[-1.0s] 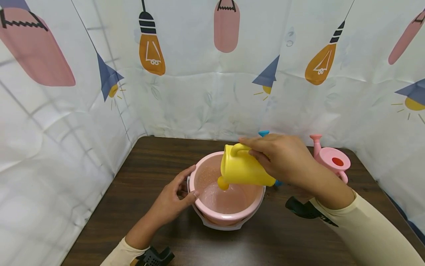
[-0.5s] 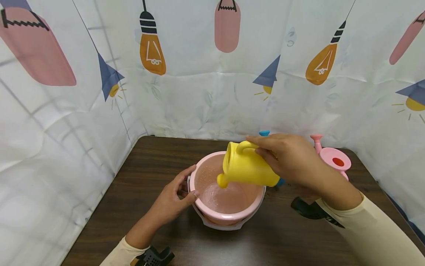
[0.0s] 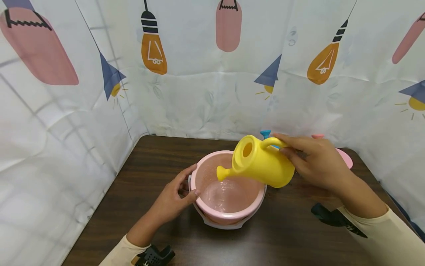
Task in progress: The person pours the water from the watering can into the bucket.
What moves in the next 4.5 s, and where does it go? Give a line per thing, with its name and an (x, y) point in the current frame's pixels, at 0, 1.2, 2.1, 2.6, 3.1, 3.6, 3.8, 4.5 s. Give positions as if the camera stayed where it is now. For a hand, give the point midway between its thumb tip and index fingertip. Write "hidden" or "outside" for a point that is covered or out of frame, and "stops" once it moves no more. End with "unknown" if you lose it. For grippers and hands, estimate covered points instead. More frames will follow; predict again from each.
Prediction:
yellow watering can: (264, 162) (289, 161) (312, 152) (315, 151) (318, 151) (314, 152) (313, 153) (306, 157)
right hand: (273, 147) (313, 169) (334, 166) (335, 166) (335, 167) (326, 168) (323, 169) (315, 171)

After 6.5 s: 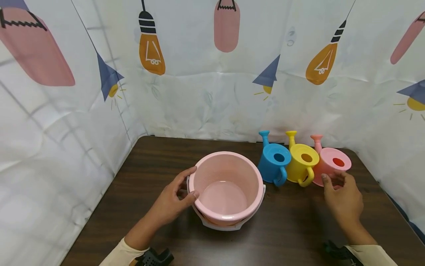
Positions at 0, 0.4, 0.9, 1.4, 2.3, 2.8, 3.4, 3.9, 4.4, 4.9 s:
pink watering can: (331, 166) (331, 167) (331, 167) (332, 167) (335, 163) (340, 157) (345, 153) (342, 152) (329, 154) (316, 157)
right hand: (327, 176) (340, 177) (346, 180) (342, 185) (345, 183) (354, 177) (368, 170) (366, 167) (354, 168) (342, 170)

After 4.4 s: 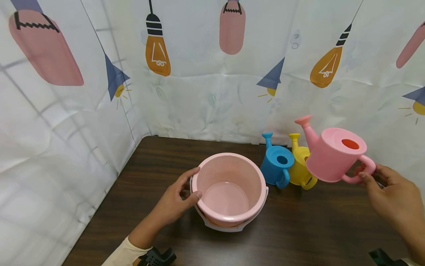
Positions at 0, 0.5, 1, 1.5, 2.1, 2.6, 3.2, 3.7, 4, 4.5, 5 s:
pink watering can: (334, 155) (321, 157) (312, 161) (302, 165) (298, 171) (293, 174) (288, 177) (285, 177) (283, 177) (281, 175) (279, 174)
right hand: (358, 172) (346, 173) (336, 175) (329, 178) (325, 178) (323, 178) (317, 177) (314, 176) (311, 175) (306, 171) (302, 166)

